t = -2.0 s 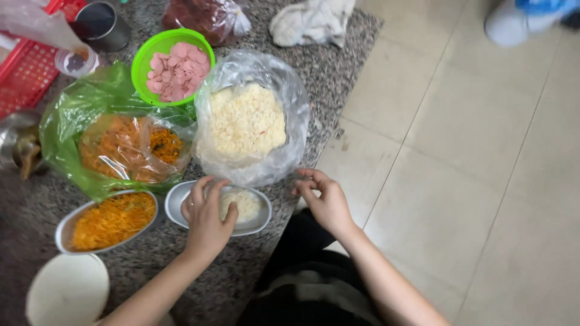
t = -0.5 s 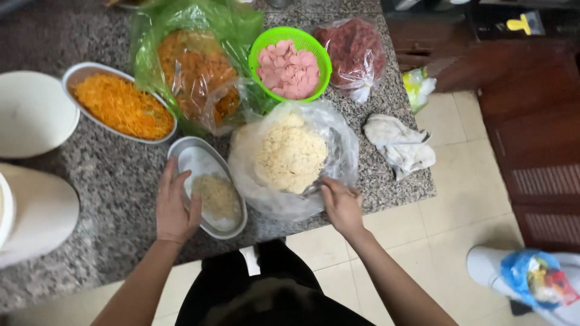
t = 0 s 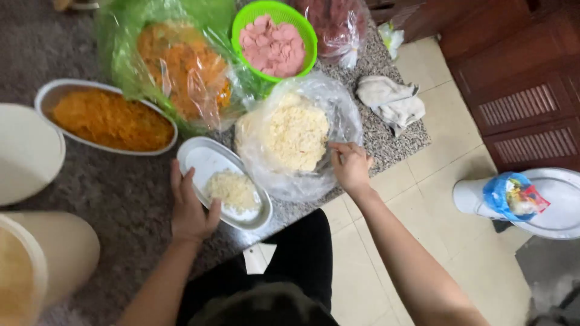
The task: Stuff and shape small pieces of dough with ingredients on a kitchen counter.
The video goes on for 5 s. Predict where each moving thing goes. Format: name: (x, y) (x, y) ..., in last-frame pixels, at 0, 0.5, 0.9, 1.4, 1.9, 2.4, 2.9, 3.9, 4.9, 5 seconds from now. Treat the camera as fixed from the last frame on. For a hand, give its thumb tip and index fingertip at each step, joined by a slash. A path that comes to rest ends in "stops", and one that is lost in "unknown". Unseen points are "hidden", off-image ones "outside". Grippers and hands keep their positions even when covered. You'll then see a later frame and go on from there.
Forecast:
small clump of pale shredded food: hidden hidden (328, 137) (332, 156) (275, 217) (266, 227) (265, 231) (275, 236) (259, 240) (257, 238)
left hand: (218, 200)/(193, 170) (227, 194)/(199, 163) (227, 198)/(202, 168) (225, 205)/(207, 177) (264, 214)/(276, 198) (267, 217)/(276, 218) (269, 223)/(275, 223) (281, 242)/(281, 240) (275, 229)/(277, 232) (273, 226)/(274, 233)
right hand: (333, 153)/(330, 148) (324, 126)/(325, 114) (322, 136)/(329, 134) (327, 163)/(332, 160) (273, 237)/(278, 223) (285, 241)/(288, 234) (286, 238)/(286, 234) (282, 243)/(285, 236) (291, 243)/(291, 239) (293, 242)/(294, 238)

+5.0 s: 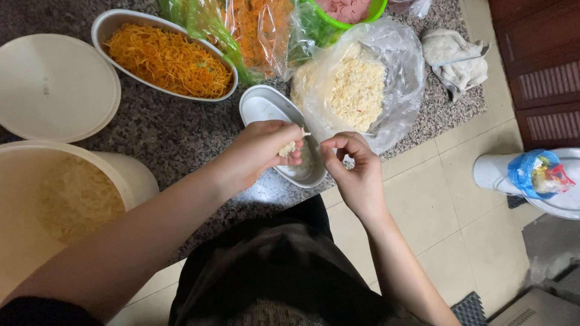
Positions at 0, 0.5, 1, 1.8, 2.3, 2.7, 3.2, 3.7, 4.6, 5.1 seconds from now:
small clump of pale shredded food: (288, 148) (290, 153) (293, 156) (299, 149) (299, 151) (294, 151) (302, 147) (299, 148) (301, 150) (294, 149)
left hand: (305, 132)/(304, 141) (311, 137)/(306, 141) (311, 144)/(306, 150) (315, 150)/(309, 149) (313, 144)/(308, 141) (298, 133)/(305, 138) (308, 149)/(305, 139) (305, 145)/(307, 142) (308, 150)/(308, 146) (305, 159)/(306, 139)
right hand: (323, 150)/(323, 146) (320, 147)/(319, 147) (322, 148)/(323, 147) (316, 153)/(317, 154) (310, 153)/(311, 145) (317, 148)/(315, 142) (316, 149)/(316, 148) (331, 143)/(329, 145) (315, 148)/(315, 143) (309, 155)/(309, 148)

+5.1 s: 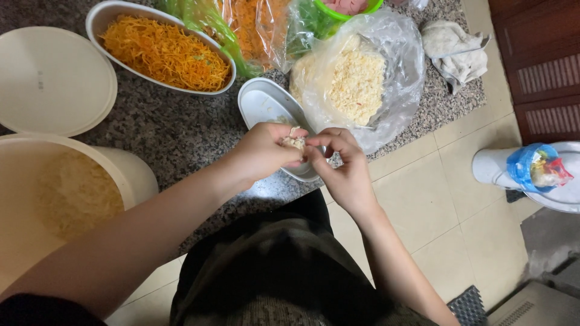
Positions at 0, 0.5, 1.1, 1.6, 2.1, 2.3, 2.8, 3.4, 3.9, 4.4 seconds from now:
small clump of pale shredded food: (294, 143) (298, 144) (296, 139) (299, 138) (302, 137) (299, 136) (296, 136) (301, 135) (297, 135) (290, 131)
left hand: (305, 154)/(306, 133) (304, 154)/(308, 134) (304, 147)/(306, 132) (312, 144)/(308, 150) (312, 138)/(307, 148) (317, 143)/(310, 150) (311, 137)/(309, 142) (309, 132)/(306, 140) (309, 137)/(305, 148) (306, 129)/(303, 144)
right hand: (309, 150)/(309, 142) (329, 145)/(329, 143) (317, 147)/(317, 148) (315, 147)/(314, 151) (325, 145)/(322, 150) (318, 144)/(316, 149) (316, 144)/(315, 149) (324, 146)/(325, 137) (314, 142)/(313, 144) (319, 144)/(319, 139)

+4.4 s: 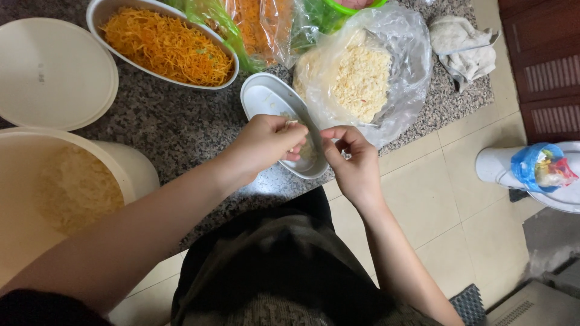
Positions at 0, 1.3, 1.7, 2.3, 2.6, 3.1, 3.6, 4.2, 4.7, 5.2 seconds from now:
small clump of pale shredded food: (293, 129) (305, 145) (303, 143) (302, 146) (310, 133) (303, 134) (307, 137) (308, 134) (299, 138) (287, 133)
left hand: (309, 126)/(306, 142) (309, 144)/(313, 126) (306, 151)/(312, 133) (313, 150)/(317, 140) (315, 139)/(311, 133) (312, 137)/(308, 135) (311, 136)/(310, 138) (311, 136)/(309, 140) (314, 140)/(311, 139) (309, 132)/(308, 134)
right hand: (322, 142)/(322, 137) (319, 143)/(319, 143) (325, 141)/(328, 134) (307, 140)/(309, 141) (317, 138)/(313, 139) (317, 137)/(315, 140) (323, 137)/(318, 140) (335, 133)/(331, 135) (313, 142)/(313, 143) (329, 137)/(326, 140)

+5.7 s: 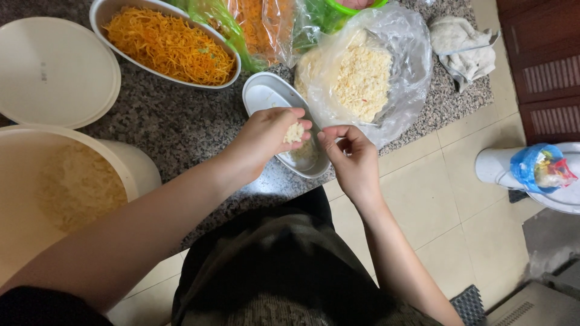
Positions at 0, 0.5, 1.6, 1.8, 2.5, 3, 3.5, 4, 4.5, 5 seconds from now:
small clump of pale shredded food: (294, 133) (307, 134) (312, 134) (313, 132) (312, 130) (315, 135) (297, 138) (308, 135) stops
left hand: (298, 116)/(306, 112) (308, 137)/(315, 116) (317, 135)/(312, 136) (318, 134)/(311, 134) (318, 136)/(311, 133) (318, 137)/(313, 132) (311, 120)/(313, 122) (312, 137)/(311, 120) stops
right hand: (320, 137)/(323, 135) (319, 135)/(317, 137) (332, 132)/(329, 133) (316, 136)/(317, 137) (320, 138)/(319, 139) (320, 137)/(320, 137) (328, 138)/(325, 127) (316, 141)/(316, 138) (324, 138)/(324, 137) (321, 140)/(321, 137)

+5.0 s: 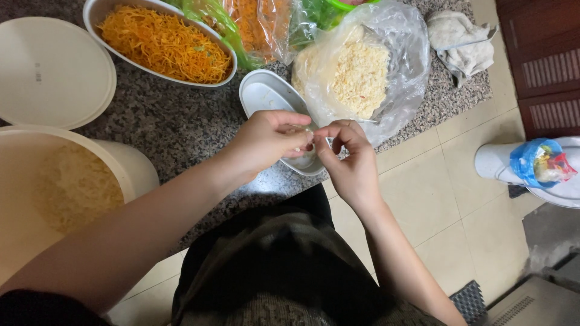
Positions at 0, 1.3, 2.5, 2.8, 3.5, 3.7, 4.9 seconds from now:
small clump of pale shredded food: (306, 138) (299, 145) (304, 143) (301, 145) (305, 141) (303, 141) (300, 148)
left hand: (311, 139)/(311, 121) (307, 130)/(313, 121) (300, 140)/(307, 115) (304, 139)/(311, 113) (311, 139)/(306, 119) (309, 137)/(304, 118) (299, 140)/(302, 113)
right hand: (318, 139)/(318, 135) (325, 135)/(325, 133) (314, 142)/(314, 141) (304, 142)/(298, 142) (319, 137)/(318, 132) (330, 138)/(326, 130) (307, 146)/(306, 138)

